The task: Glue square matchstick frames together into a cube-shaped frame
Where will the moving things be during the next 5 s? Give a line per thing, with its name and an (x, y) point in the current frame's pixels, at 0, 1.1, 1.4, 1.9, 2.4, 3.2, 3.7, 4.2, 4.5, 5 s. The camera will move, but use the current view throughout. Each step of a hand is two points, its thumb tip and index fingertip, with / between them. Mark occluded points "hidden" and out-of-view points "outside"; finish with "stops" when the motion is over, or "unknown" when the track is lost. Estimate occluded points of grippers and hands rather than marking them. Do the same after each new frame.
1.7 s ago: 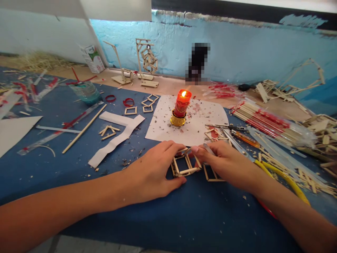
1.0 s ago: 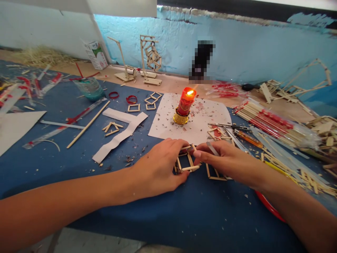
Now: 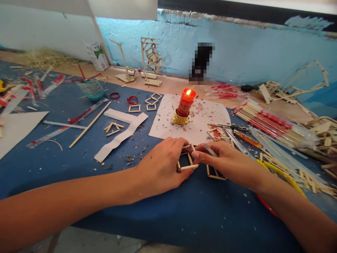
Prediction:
partial matchstick cube frame: (187, 159) (187, 159) (187, 158) (186, 157) (185, 159) (188, 161) (182, 157) (180, 155) (182, 157) (186, 166)
translucent glue stick: (211, 150) (211, 150) (210, 150) (209, 150) (209, 150) (206, 153) (224, 151) (221, 147) (214, 146) (217, 151)
left hand: (190, 167)/(191, 153) (192, 168)/(193, 154) (192, 167)/(193, 153) (192, 167)/(191, 152) (185, 180)/(192, 148) (187, 174)/(190, 157) (189, 148)/(190, 141) (198, 142)/(194, 144) (200, 147)/(194, 147) (200, 151)/(197, 154)
right hand: (191, 154)/(198, 166) (190, 157)/(192, 164) (190, 157)/(194, 164) (189, 155)/(195, 165) (189, 155)/(194, 165) (193, 153)/(209, 170) (204, 144)/(212, 166) (200, 143)/(198, 148) (191, 148)/(192, 159) (192, 154)/(185, 161)

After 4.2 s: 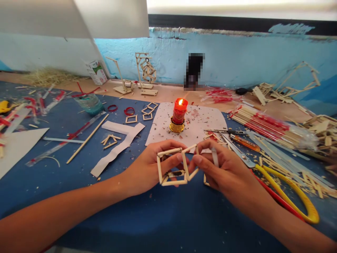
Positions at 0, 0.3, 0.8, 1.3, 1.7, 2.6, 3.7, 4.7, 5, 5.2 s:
partial matchstick cube frame: (175, 167) (177, 169) (180, 180) (181, 193) (181, 211) (189, 222) (196, 225) (192, 230) (193, 236) (192, 238)
translucent glue stick: (215, 157) (208, 156) (211, 161) (213, 170) (212, 175) (223, 174) (210, 167) (211, 173) (213, 175) (213, 176)
left hand: (191, 153)/(189, 154) (194, 158)/(189, 157) (193, 163)/(191, 165) (191, 185)/(201, 165) (188, 198)/(214, 179) (189, 229)/(213, 192) unknown
right hand: (193, 154)/(193, 158) (185, 160)/(187, 170) (185, 166)/(180, 173) (182, 177)/(186, 183) (183, 195)/(195, 201) (192, 207)/(191, 198) (195, 186)/(198, 194) (198, 201)/(197, 200) (196, 202)/(196, 205) (197, 205)/(195, 206)

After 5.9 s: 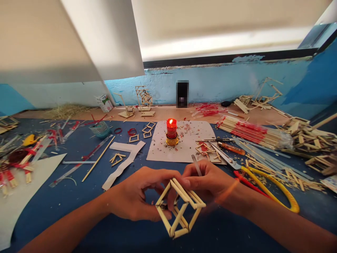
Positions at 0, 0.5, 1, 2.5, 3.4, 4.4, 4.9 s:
partial matchstick cube frame: (180, 208) (171, 194) (169, 204) (170, 212) (169, 209) (169, 228) (168, 226)
translucent glue stick: (197, 167) (200, 166) (201, 173) (198, 171) (200, 173) (208, 214) (206, 225)
left hand: (174, 220)/(190, 186) (175, 181)/(179, 176) (177, 189)/(180, 184) (174, 198)/(176, 191) (176, 196)/(182, 188) (176, 215)/(172, 212) unknown
right hand: (182, 182)/(187, 190) (177, 177)/(178, 182) (175, 189)/(176, 187) (176, 193)/(177, 188) (178, 193)/(177, 188) (176, 214)/(171, 205) (175, 241)/(170, 221)

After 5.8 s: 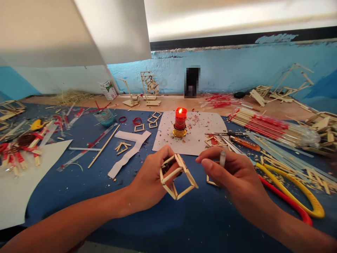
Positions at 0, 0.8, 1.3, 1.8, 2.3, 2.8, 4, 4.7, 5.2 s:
partial matchstick cube frame: (177, 177) (174, 165) (173, 165) (173, 166) (177, 171) (177, 173) (176, 182) stops
translucent glue stick: (223, 159) (240, 182) (249, 194) (243, 184) (236, 173) (193, 183) (191, 205) (188, 208) (185, 208)
square matchstick frame: (213, 180) (219, 181) (218, 196) stops
square matchstick frame: hidden hidden hidden (230, 150) (207, 168) (179, 173) (174, 184) stops
left hand: (187, 168)/(175, 169) (188, 160)/(177, 169) (186, 158)/(178, 169) (189, 161)/(177, 171) (188, 162)/(176, 168) (183, 169)/(179, 170) (180, 177)/(176, 174) (183, 174)/(175, 175) (183, 172)/(176, 173)
right hand: (201, 160)/(199, 166) (221, 186)/(213, 167) (228, 196)/(217, 185) (231, 156)/(224, 152) (218, 169)/(201, 154) (190, 178)/(172, 169) (184, 178)/(177, 184) (184, 175)/(187, 193) (184, 178)/(187, 195)

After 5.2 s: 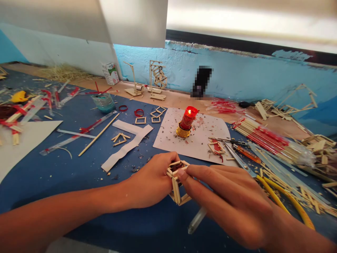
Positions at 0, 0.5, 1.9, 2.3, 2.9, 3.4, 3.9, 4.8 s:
partial matchstick cube frame: (179, 183) (179, 181) (198, 164) (199, 165) (194, 170) (196, 179) stops
translucent glue stick: (197, 220) (227, 222) hidden hidden hidden hidden hidden hidden
square matchstick frame: (183, 187) (183, 185) (204, 169) (205, 170) (211, 172) (200, 180) (201, 180) (202, 178)
left hand: (188, 175)/(180, 176) (188, 175)/(180, 174) (214, 156)/(200, 157) (206, 164)/(206, 148) (203, 192)/(205, 156) (203, 200)/(210, 162) (211, 204)/(211, 162) (209, 199)/(211, 160)
right hand: (201, 185)/(196, 203) (201, 178)/(191, 172) (203, 162)/(201, 159) (206, 160)/(206, 162) (212, 161)/(213, 162) (201, 174)/(211, 170) (202, 175)/(213, 171) (206, 172)/(215, 171)

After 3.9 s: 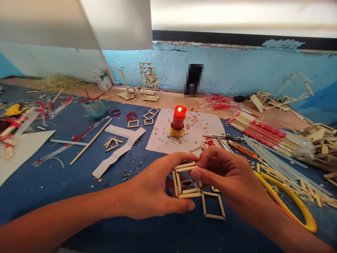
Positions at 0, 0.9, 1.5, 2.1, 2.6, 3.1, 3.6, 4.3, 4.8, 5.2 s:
square matchstick frame: (189, 182) (189, 180) (187, 181) (185, 181) (173, 183) (175, 179) (168, 178) (168, 177) (165, 171) (160, 173)
left hand: (198, 207)/(200, 162) (197, 202)/(200, 160) (198, 187)/(199, 158) (194, 174)/(204, 162) (190, 176)/(198, 163) (195, 166)/(192, 169) (189, 179)/(181, 167) (168, 188)/(177, 180) (154, 175)/(180, 170) (153, 176)/(172, 175)
right hand: (188, 177)/(200, 172) (192, 174)/(202, 172) (189, 172)/(198, 173) (194, 179)/(198, 173) (181, 197)/(187, 163) (181, 195)/(182, 164) (183, 191)/(181, 163) (186, 187)/(180, 163) (186, 186)/(180, 163) (186, 193)/(180, 161)

